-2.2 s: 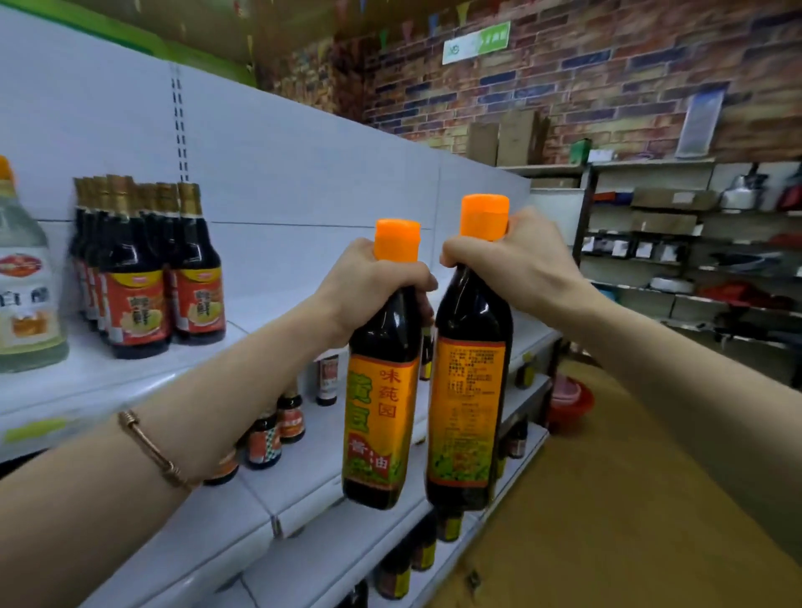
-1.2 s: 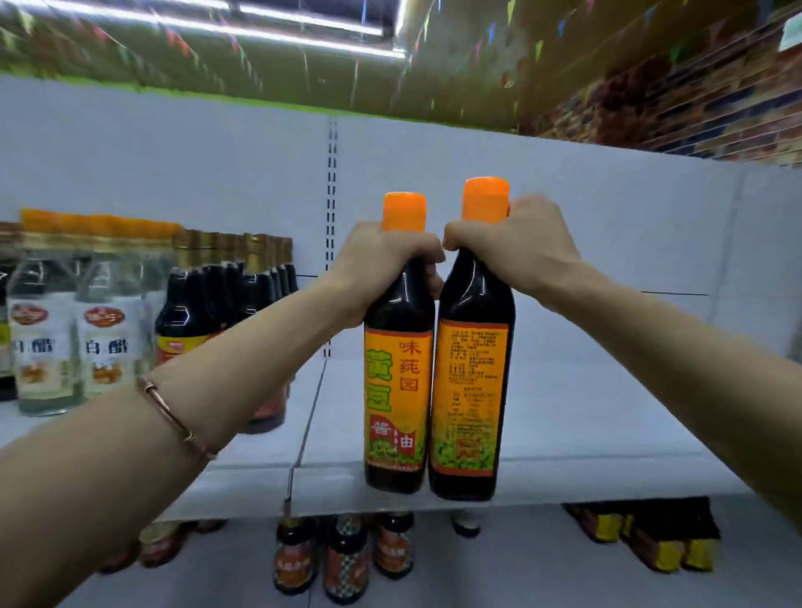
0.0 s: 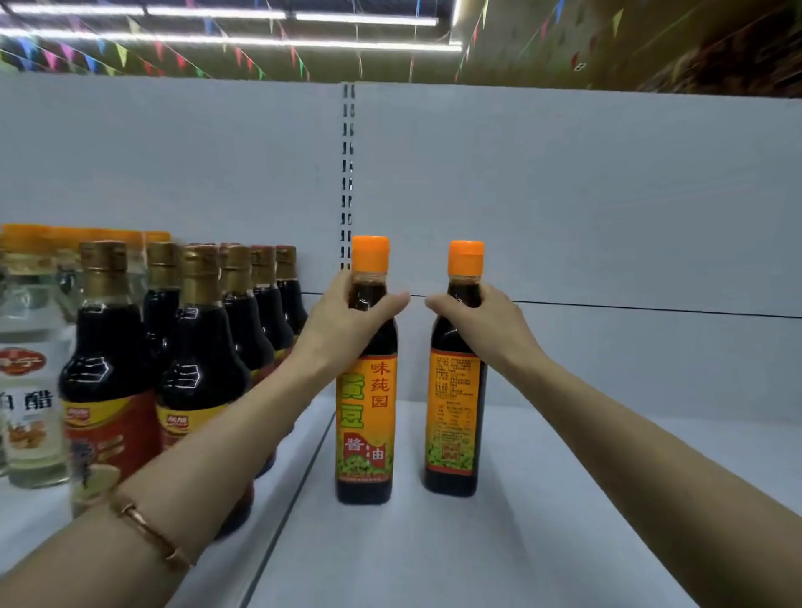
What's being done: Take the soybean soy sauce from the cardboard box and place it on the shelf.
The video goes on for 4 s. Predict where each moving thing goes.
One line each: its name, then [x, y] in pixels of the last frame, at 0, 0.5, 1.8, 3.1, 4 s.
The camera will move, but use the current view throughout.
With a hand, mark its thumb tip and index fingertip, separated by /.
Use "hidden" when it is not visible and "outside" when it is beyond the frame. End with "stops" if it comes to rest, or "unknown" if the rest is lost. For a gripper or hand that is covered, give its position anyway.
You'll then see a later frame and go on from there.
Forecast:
orange-capped soy sauce bottle: [367, 374] [360, 365] [353, 331] [387, 345] hidden
orange-capped soy sauce bottle: [457, 371] [444, 364] [400, 334] [436, 344] hidden
left hand: [413, 292]/[387, 292] [393, 393]/[346, 332] [369, 379]/[339, 358] [381, 428]/[390, 413] unknown
right hand: [426, 294]/[439, 310] [435, 300]/[425, 303] [385, 336]/[412, 296] [391, 386]/[389, 375] unknown

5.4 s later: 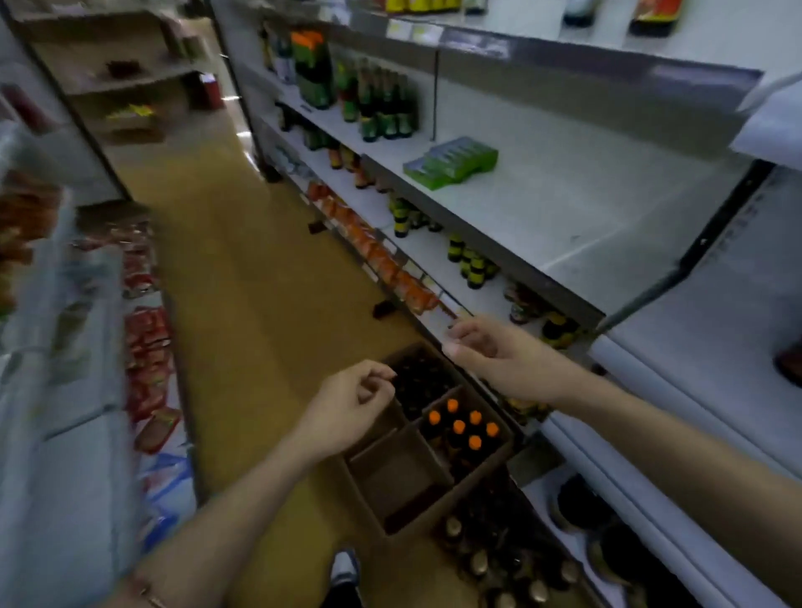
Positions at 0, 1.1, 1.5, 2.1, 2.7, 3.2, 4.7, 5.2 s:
orange-capped soy sauce bottle: [432, 429] [432, 429] [432, 429] [432, 435] [425, 420] [438, 359] hidden hidden
orange-capped soy sauce bottle: [455, 439] [455, 439] [455, 439] [455, 441] [452, 444] [485, 397] hidden hidden
left hand: [392, 379]/[396, 376] [433, 414]/[435, 402] [437, 428]/[435, 413] [439, 441]/[441, 431] [437, 428]/[438, 418] [458, 367]/[458, 361] unknown
right hand: [443, 340]/[444, 331] [447, 416]/[454, 411] [449, 432]/[458, 417] [447, 431]/[455, 426] [444, 432]/[450, 429] [473, 382]/[479, 379] unknown

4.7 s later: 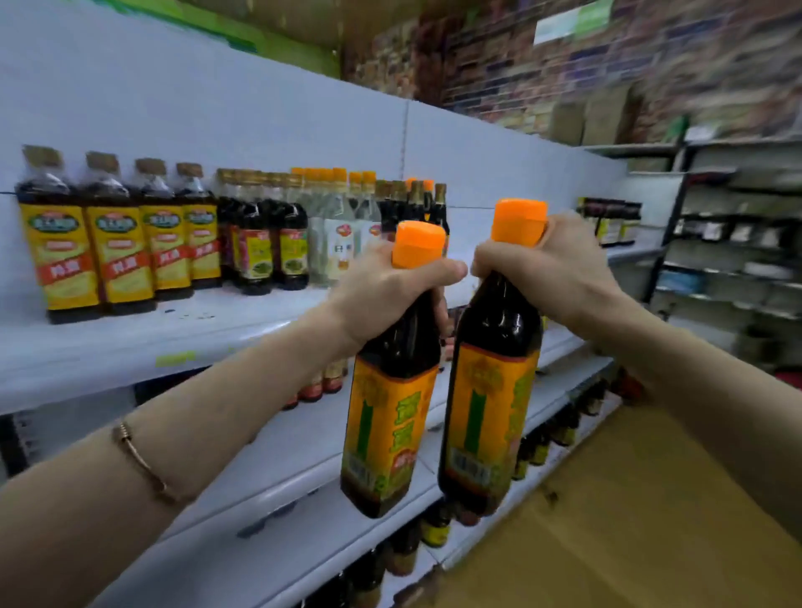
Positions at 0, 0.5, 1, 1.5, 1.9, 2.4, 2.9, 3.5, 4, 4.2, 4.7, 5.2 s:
orange-capped soy sauce bottle: [395, 376] [601, 333] [605, 274] [584, 244] [541, 231] [488, 226] [449, 230] [442, 228] [430, 229] [425, 228] [417, 228] [415, 227]
orange-capped soy sauce bottle: [494, 366] [667, 357] [650, 275] [612, 243] [565, 232] [505, 228] [471, 227] [463, 225] [454, 226] [445, 225] stops
left hand: [461, 268]/[444, 308] [646, 265]/[637, 289] [636, 231]/[629, 244] [599, 208]/[597, 218] [552, 195]/[550, 203] [496, 190]/[496, 199] [455, 191]/[449, 197] [451, 193]/[437, 185] [442, 247]/[426, 231] [436, 246]/[422, 235] [429, 245]/[411, 234] [428, 246]/[412, 236]
right hand: [468, 256]/[514, 268] [647, 277]/[699, 281] [641, 226]/[661, 228] [600, 206]/[617, 208] [554, 197]/[570, 199] [492, 194]/[508, 195] [460, 195]/[464, 205] [457, 204]/[453, 206] [451, 235]/[445, 198] [444, 234]/[437, 203] stops

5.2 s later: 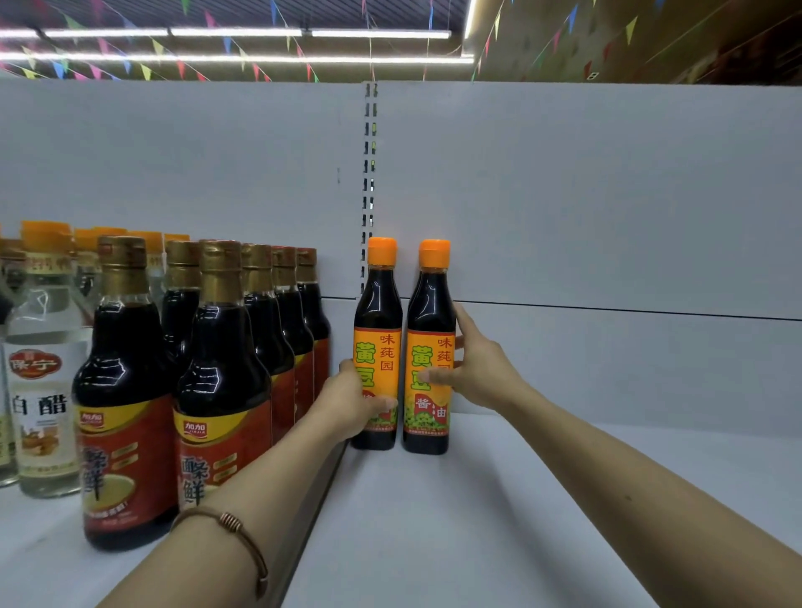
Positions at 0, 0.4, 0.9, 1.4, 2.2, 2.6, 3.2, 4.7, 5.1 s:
left hand: [392, 400]/[368, 367] [391, 416]/[371, 383] outside unknown
right hand: [421, 370]/[441, 301] [434, 364]/[466, 328] outside unknown

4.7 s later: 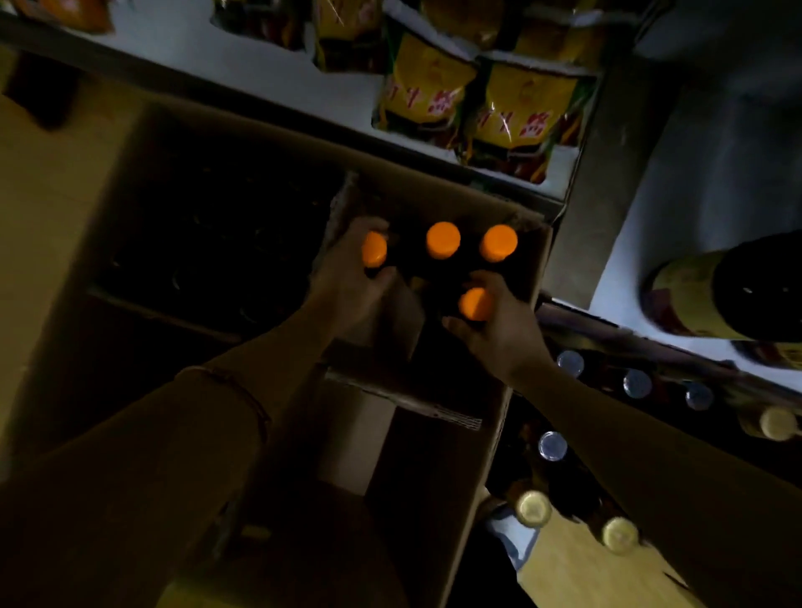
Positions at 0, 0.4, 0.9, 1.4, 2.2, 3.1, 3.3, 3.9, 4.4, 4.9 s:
orange-capped soy sauce bottle: [372, 265] [368, 271] [339, 338] hidden hidden hidden hidden hidden hidden hidden
orange-capped soy sauce bottle: [470, 317] [442, 325] [478, 362] hidden hidden hidden hidden hidden hidden hidden
left hand: [392, 273]/[384, 223] [401, 281]/[390, 259] [390, 334]/[379, 323] unknown
right hand: [445, 320]/[468, 269] [414, 333]/[426, 294] [444, 364]/[456, 325] unknown

